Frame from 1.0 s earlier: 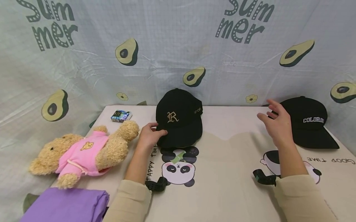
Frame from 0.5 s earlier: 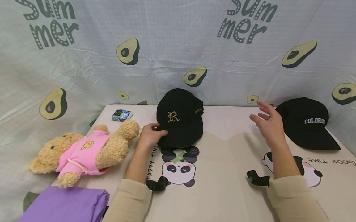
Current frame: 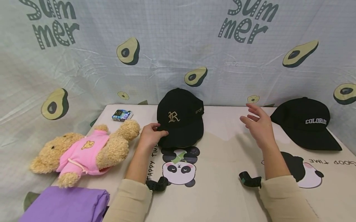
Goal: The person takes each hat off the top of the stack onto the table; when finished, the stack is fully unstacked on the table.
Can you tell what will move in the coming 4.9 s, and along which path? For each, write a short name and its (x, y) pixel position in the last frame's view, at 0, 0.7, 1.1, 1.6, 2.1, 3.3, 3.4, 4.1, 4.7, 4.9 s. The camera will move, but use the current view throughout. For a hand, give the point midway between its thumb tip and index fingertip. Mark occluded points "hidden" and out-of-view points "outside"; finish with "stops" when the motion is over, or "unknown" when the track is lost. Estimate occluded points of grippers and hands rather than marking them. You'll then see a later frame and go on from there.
left hand: (161, 128) (161, 129) (161, 129) (161, 129) (161, 129) (162, 129) (162, 128) (162, 125) (163, 121) (164, 120)
right hand: (242, 109) (228, 111) (221, 111) (204, 115) (194, 120) (194, 121) (194, 121) (195, 119) (197, 115) (199, 114)

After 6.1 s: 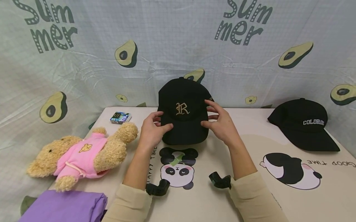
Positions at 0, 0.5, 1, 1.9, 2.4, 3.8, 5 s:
black cap with gold letter R: (184, 110) (185, 109) (189, 108) (196, 107) (202, 106) (215, 104) (227, 107)
left hand: (165, 118) (166, 119) (170, 118) (177, 117) (182, 116) (194, 113) (207, 117)
right hand: (201, 111) (203, 111) (207, 110) (215, 108) (220, 107) (234, 104) (246, 106)

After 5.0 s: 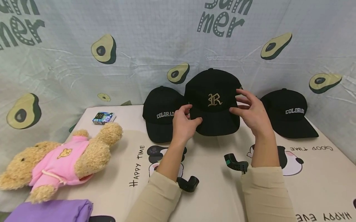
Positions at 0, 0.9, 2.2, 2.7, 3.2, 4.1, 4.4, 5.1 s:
black cap with gold letter R: (213, 101) (217, 102) (227, 106) (229, 107) (229, 109) (235, 111) (236, 112) (238, 111)
left hand: (194, 112) (199, 112) (209, 116) (212, 118) (212, 119) (218, 120) (219, 120) (222, 118)

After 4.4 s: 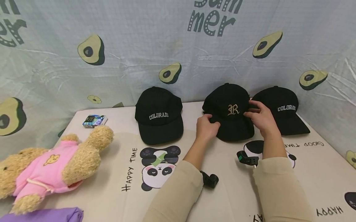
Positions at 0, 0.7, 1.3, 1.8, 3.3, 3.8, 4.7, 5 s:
black cap with gold letter R: (229, 110) (231, 109) (231, 107) (231, 105) (232, 104) (229, 103) stops
left hand: (212, 119) (215, 117) (218, 117) (220, 117) (218, 115) (213, 112) (203, 111) (198, 110)
right hand: (245, 106) (247, 107) (247, 106) (246, 106) (245, 105) (243, 98) (229, 95) (225, 95)

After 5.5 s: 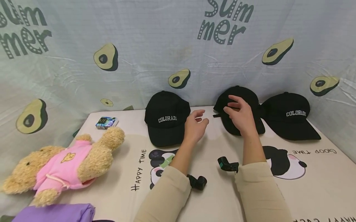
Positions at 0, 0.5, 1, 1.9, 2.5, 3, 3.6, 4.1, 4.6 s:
left hand: (204, 115) (200, 116) (196, 117) (187, 116) (179, 113) (174, 114) (161, 113) (149, 116) (146, 120)
right hand: (225, 101) (213, 101) (206, 103) (199, 105) (193, 107) (190, 109) (187, 111) stops

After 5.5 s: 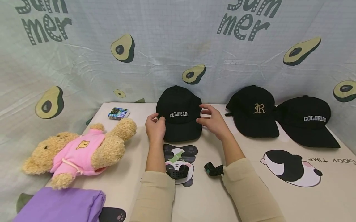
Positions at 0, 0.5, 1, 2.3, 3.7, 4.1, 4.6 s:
left hand: (158, 116) (159, 116) (158, 115) (159, 115) (160, 110) (160, 108) (162, 106)

